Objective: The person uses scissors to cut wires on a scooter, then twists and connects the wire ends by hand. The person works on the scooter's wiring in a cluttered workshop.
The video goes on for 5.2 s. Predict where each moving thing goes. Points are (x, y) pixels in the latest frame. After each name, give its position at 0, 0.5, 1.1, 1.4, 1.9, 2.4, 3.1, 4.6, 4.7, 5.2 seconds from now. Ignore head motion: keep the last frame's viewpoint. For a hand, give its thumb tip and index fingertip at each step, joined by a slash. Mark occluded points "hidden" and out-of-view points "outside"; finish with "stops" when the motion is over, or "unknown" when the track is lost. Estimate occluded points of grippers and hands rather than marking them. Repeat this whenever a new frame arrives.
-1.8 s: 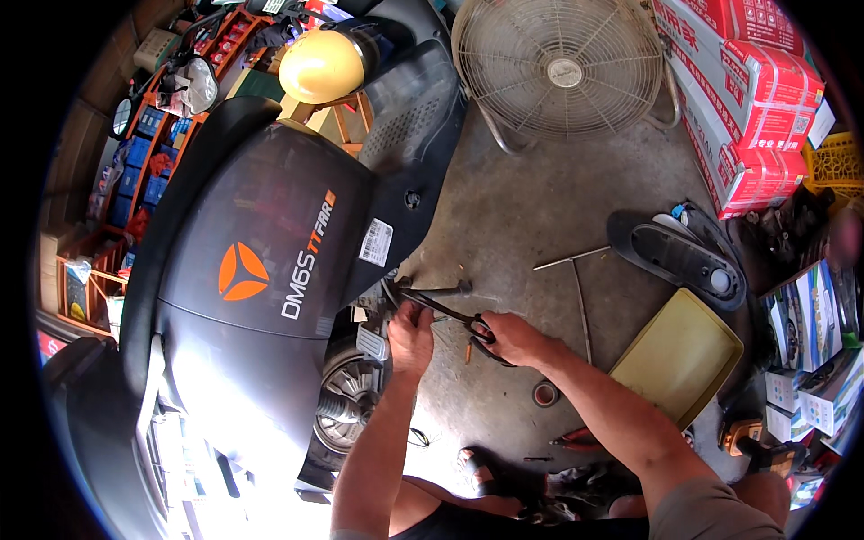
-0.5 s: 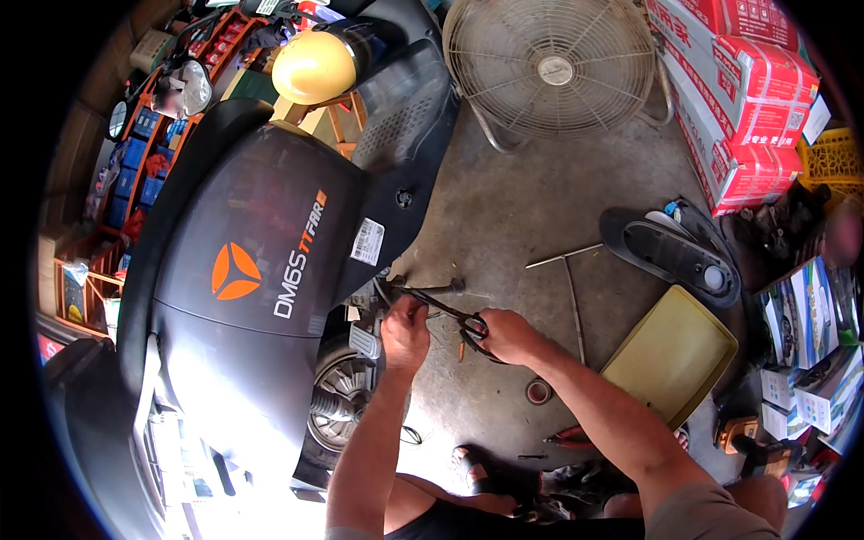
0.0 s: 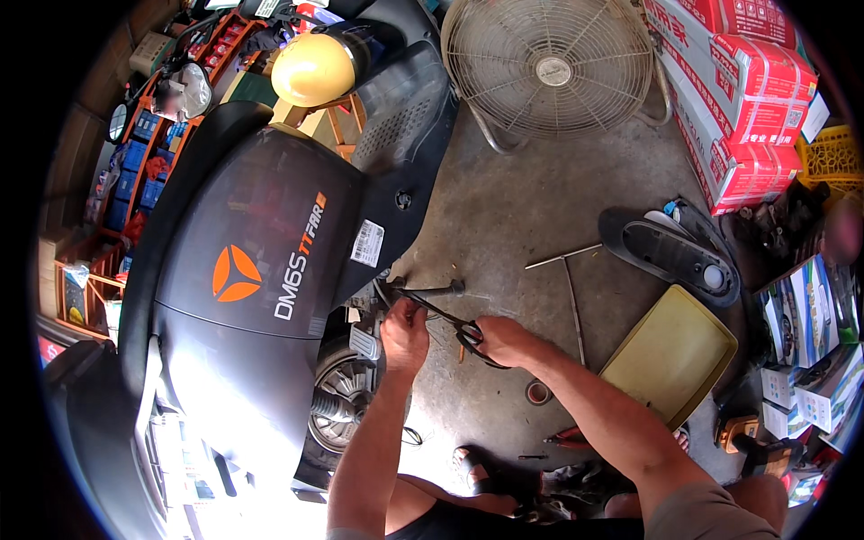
large black scissors: (451, 320) (457, 314) (462, 298) (461, 301) (456, 308) (456, 309) (454, 339) (458, 325) (460, 324) (461, 316)
right hand: (470, 347)/(484, 340) (477, 342)/(485, 338) (484, 330)/(492, 313) (500, 324)/(497, 303) (491, 315)/(489, 300) (491, 317)/(491, 306) (465, 368)/(470, 366) (475, 350)/(478, 338) (476, 350)/(479, 338) (488, 336)/(493, 328)

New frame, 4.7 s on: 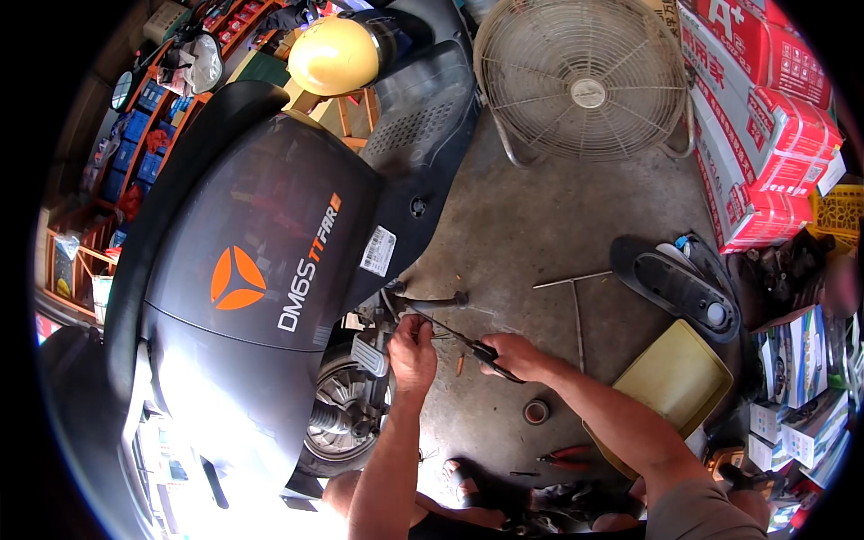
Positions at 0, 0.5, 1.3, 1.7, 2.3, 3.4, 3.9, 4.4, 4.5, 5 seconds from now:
large black scissors: (466, 342) (467, 333) (475, 333) (468, 323) (458, 340) stops
left hand: (427, 327)/(426, 326) (428, 329)/(426, 327) (429, 335)/(427, 330) (433, 355)/(435, 346) (431, 341)/(429, 337) stops
right hand: (481, 369)/(484, 357) (494, 355)/(498, 347) (447, 356)/(461, 348) (447, 347)/(463, 340) (466, 375)/(479, 358) (474, 379)/(486, 365) stops

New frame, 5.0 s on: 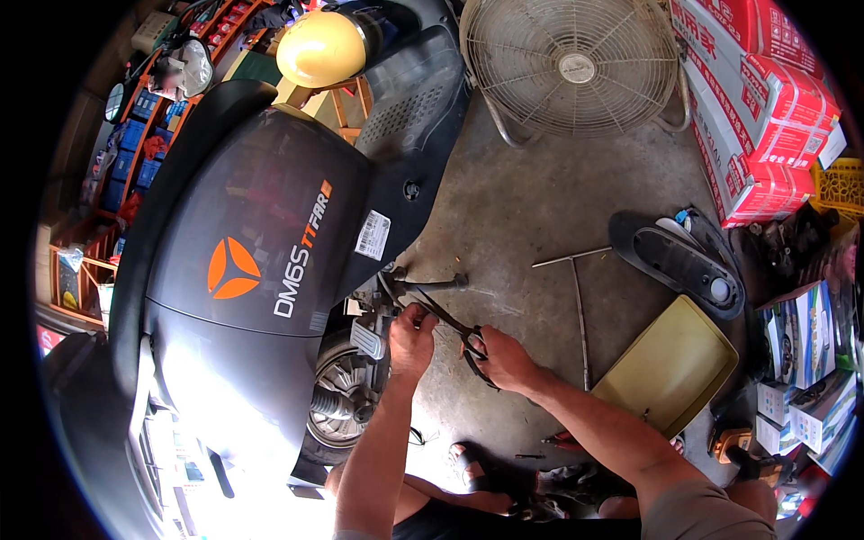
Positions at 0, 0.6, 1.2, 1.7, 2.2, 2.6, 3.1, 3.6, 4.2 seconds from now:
large black scissors: (458, 327) (456, 326) (465, 333) (471, 329) (500, 296) (496, 309) (479, 319) (470, 319) (468, 313)
left hand: (432, 318)/(429, 319) (431, 318)/(431, 317) (430, 317)/(432, 315) (435, 320)/(436, 318) (438, 322)/(440, 318) (432, 311)/(432, 312) (429, 315)/(428, 312) (432, 343)/(431, 335) (427, 326)/(426, 322)
right hand: (474, 358)/(484, 345) (473, 358)/(482, 343) (477, 364)/(482, 360) (487, 363)/(487, 362) (496, 333)/(496, 330) (471, 333)/(483, 322) (458, 338)/(469, 332) (442, 341)/(457, 335) (452, 333)/(465, 326)

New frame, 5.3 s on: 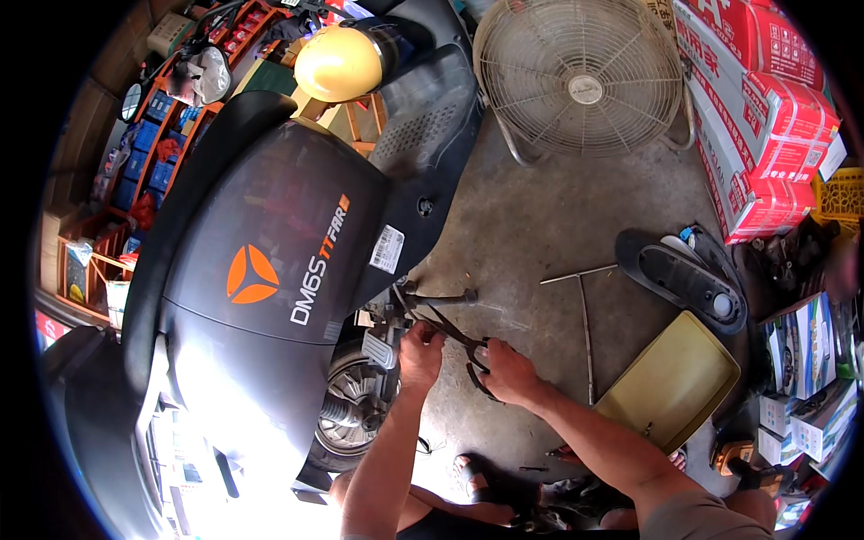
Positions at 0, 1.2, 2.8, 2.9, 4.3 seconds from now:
large black scissors: (460, 337) (462, 338) (470, 331) (469, 335) (490, 321)
right hand: (482, 374)/(492, 353) (482, 371)/(491, 356) (489, 359)/(496, 345) (490, 361)/(495, 346) (495, 353)/(497, 345)

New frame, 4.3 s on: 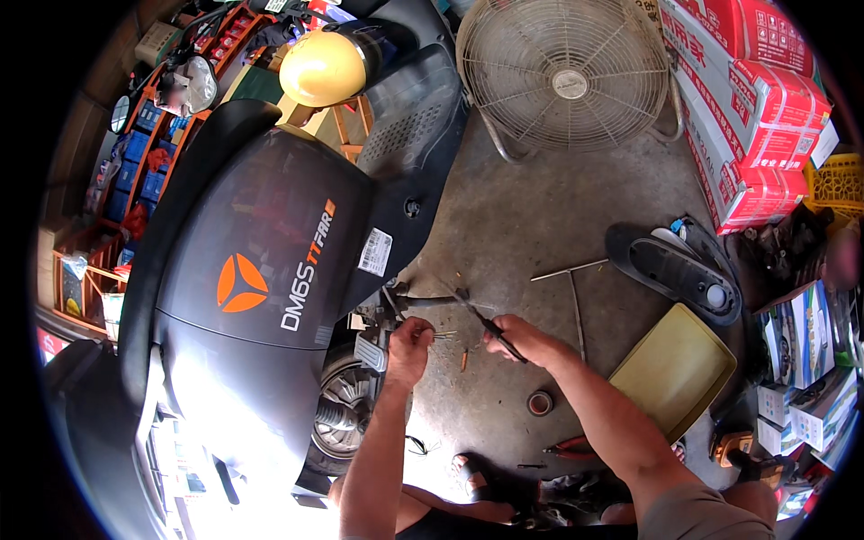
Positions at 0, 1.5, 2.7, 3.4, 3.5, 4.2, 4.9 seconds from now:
large black scissors: (482, 320) (433, 292) (499, 272) (462, 338) (464, 337) (458, 328) (453, 328)
left hand: (430, 333)/(431, 332) (435, 332)/(431, 327) (428, 341)/(427, 329) (424, 354)/(424, 345) (424, 353)/(426, 345) (429, 350)/(431, 344) (433, 323)/(431, 325)
right hand: (488, 352)/(490, 343) (447, 324)/(456, 309) (498, 298)/(509, 288) (440, 358)/(454, 350) (439, 356)/(453, 347) (439, 352)/(456, 345) (477, 360)/(487, 339)

